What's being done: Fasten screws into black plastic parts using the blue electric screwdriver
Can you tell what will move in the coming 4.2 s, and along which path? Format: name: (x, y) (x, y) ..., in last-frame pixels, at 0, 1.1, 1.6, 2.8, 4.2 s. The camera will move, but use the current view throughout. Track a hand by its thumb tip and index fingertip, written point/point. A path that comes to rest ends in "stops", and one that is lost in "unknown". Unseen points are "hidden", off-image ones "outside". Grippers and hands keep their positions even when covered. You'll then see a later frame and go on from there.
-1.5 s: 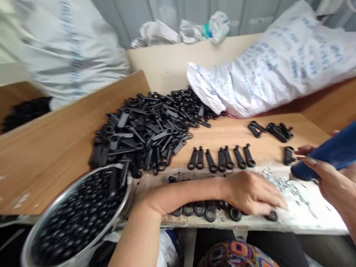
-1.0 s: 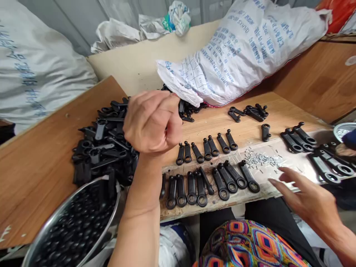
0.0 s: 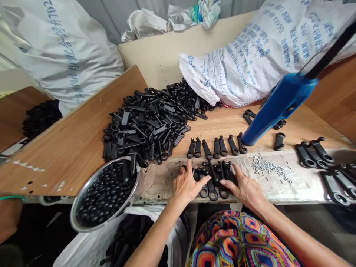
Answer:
bunch of black plastic arms: (214, 179) (148, 218) (117, 259) hidden hidden
black plastic arm: (191, 148) (191, 148) (191, 148) (190, 147) (185, 152)
black plastic arm: (198, 148) (198, 148) (198, 148) (198, 147) (190, 152)
left hand: (190, 176)/(172, 161) (143, 253)/(132, 221) outside (182, 163)/(188, 157) (174, 169)/(177, 168)

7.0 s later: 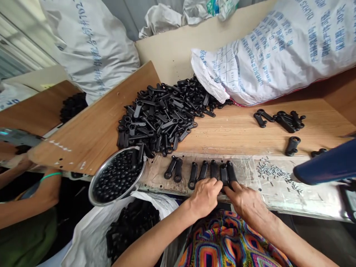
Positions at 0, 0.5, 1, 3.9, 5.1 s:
black plastic arm: (170, 168) (170, 162) (174, 167) (178, 176) hidden
black plastic arm: (214, 171) (208, 180) stops
black plastic arm: (224, 175) (216, 180) stops
black plastic arm: (231, 173) (225, 176) (223, 174) (220, 176) (220, 176)
left hand: (197, 190)/(202, 192) (166, 176)/(166, 169) (169, 185)/(171, 178) (222, 201)/(227, 205) unknown
right hand: (218, 194)/(212, 194) (215, 199)/(207, 194) (213, 196)/(206, 193) (291, 239)/(278, 229) (274, 122)/(269, 119)

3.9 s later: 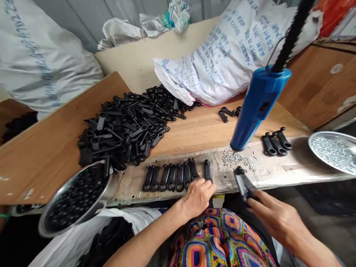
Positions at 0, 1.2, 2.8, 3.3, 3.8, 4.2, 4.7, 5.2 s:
black plastic arm: (207, 171) hidden hidden (199, 170) stops
black plastic arm: (241, 184) hidden hidden (206, 170) stops
black plastic arm: (249, 185) hidden hidden (214, 166) stops
black plastic arm: hidden hidden hidden (178, 135) (172, 135) (168, 138) (168, 138) (172, 140)
black plastic arm: hidden hidden hidden (208, 125) (218, 125) (217, 126) (221, 127) (188, 157)
right hand: (241, 210)/(234, 204) (227, 115)/(225, 113) unknown

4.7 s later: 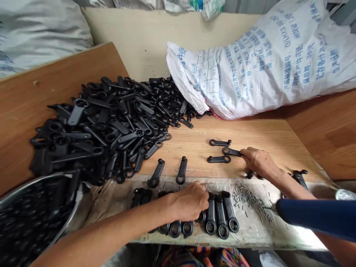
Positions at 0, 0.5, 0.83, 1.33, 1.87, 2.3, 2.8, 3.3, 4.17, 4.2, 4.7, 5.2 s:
black plastic arm: (201, 213) (197, 207) stops
black plastic arm: (182, 170) (180, 163) (177, 164) (172, 167) (167, 169) stops
black plastic arm: (234, 152) (191, 177) (189, 175) (179, 175) (177, 171) (176, 168) stops
black plastic arm: (219, 159) (219, 159) (219, 159) (196, 170) (191, 160) (185, 167) stops
black plastic arm: (220, 142) (220, 142) (220, 142) (220, 142) (214, 153) (204, 161) (193, 169) stops
black plastic arm: hidden (253, 169) (253, 169) (253, 169) (253, 169) (253, 169) (255, 162) (209, 176) (199, 171) stops
black plastic arm: hidden (258, 157) (258, 157) (258, 157) (258, 157) (258, 157) hidden hidden (207, 171) (207, 171) (207, 171) (208, 177)
left hand: (182, 208)/(181, 212) (166, 171)/(165, 174) (172, 167)/(171, 169) (168, 165)/(167, 169) (181, 174)/(179, 173) (203, 169)/(199, 172) (230, 166)/(235, 160) (197, 167)/(198, 171) (153, 174)/(154, 168) (152, 174)/(154, 168) (175, 161)/(179, 161) (187, 163)/(189, 161)
right hand: (228, 157)/(227, 158) (185, 167)/(182, 168) (210, 160)/(210, 161) (190, 176)/(187, 175) (205, 151)/(206, 153) (223, 150)/(218, 144) unknown

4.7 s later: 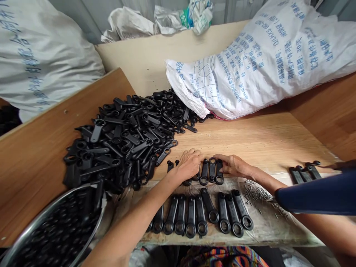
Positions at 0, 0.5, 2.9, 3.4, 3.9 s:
black plastic arm: (212, 170) (215, 176) (223, 172) hidden hidden
black plastic arm: (219, 171) (221, 177) (231, 169) hidden hidden
black plastic arm: (295, 176) (295, 176) (295, 176) (320, 189) (285, 167)
left hand: (182, 164)/(186, 163) (194, 164)/(195, 162) unknown
right hand: (206, 171)/(197, 162) (205, 169)/(201, 166) (220, 180)/(218, 180) (300, 189)/(298, 191) (264, 180)/(262, 178)

